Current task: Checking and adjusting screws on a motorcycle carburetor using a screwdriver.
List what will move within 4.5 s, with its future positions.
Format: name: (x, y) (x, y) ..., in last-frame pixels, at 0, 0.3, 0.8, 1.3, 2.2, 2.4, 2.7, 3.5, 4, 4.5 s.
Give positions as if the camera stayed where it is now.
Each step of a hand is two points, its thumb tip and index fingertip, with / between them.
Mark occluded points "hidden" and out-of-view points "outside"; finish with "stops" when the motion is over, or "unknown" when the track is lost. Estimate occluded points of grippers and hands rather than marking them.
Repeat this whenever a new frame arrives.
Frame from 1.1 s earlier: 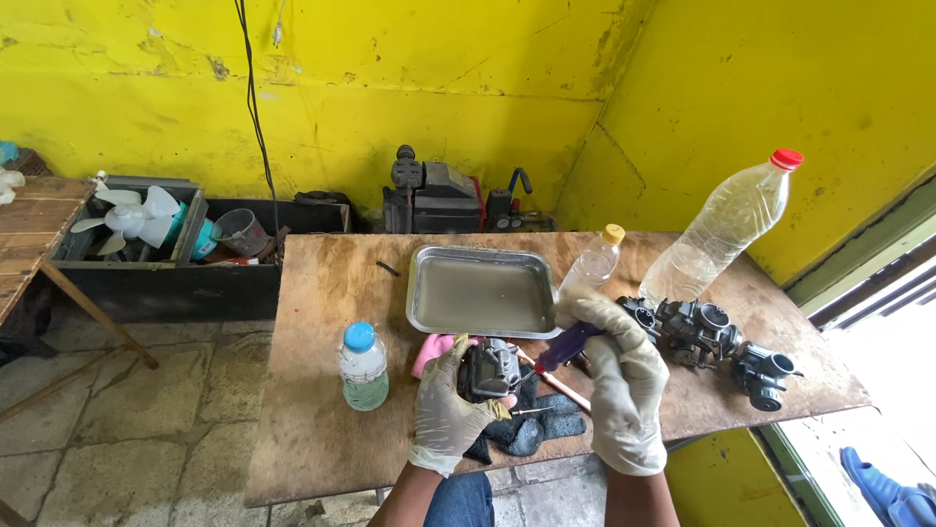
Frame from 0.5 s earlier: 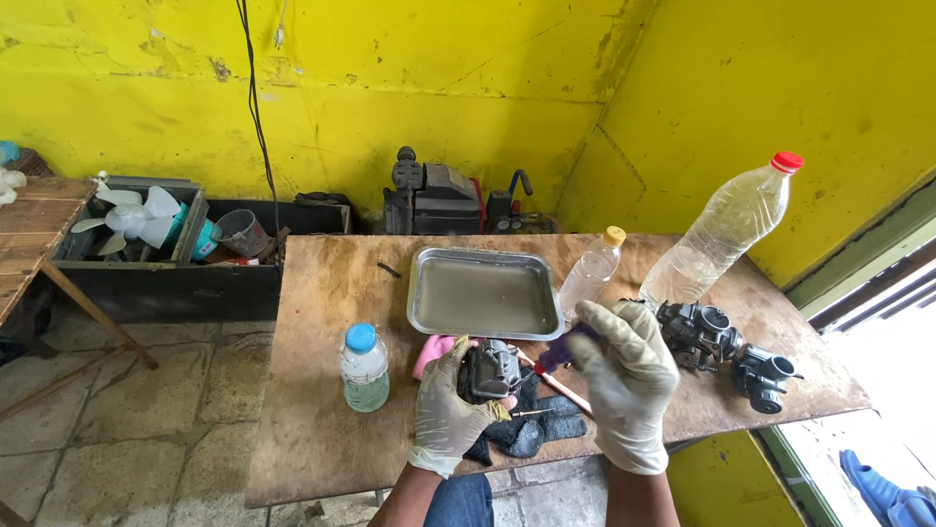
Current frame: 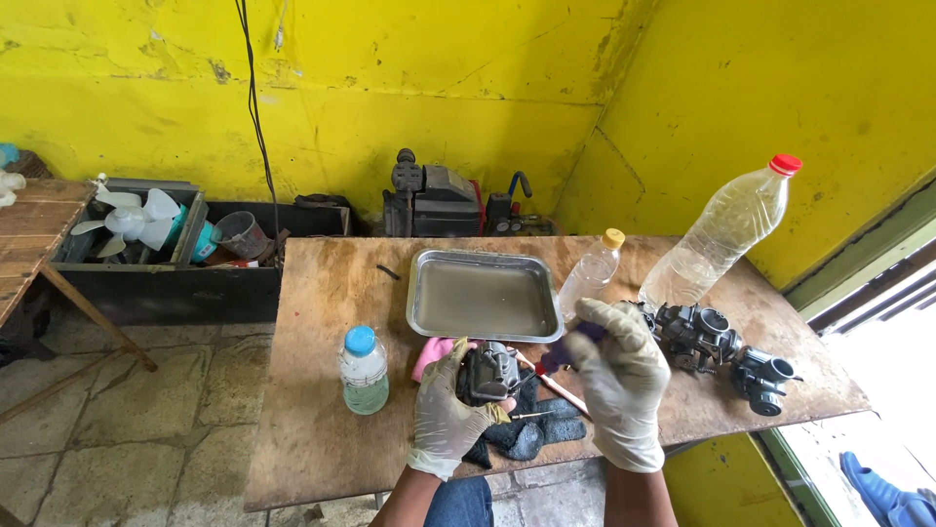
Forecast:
purple-handled screwdriver: (557, 356) (562, 356) (559, 353) (567, 350) (531, 399) (530, 399) (573, 378) (568, 360) stops
left hand: (511, 402)/(478, 346) (514, 401)/(478, 350) (516, 404)/(471, 343) (511, 401)/(476, 350) (504, 402)/(464, 339) (501, 394)/(459, 336) (512, 401)/(475, 352) stops
right hand: (567, 338)/(587, 312) (606, 348)/(586, 322) (576, 338)/(587, 302) (614, 336)/(612, 310) (514, 391)/(511, 396) (511, 391)/(510, 391) (613, 341)/(606, 317) (616, 331)/(622, 308) stops

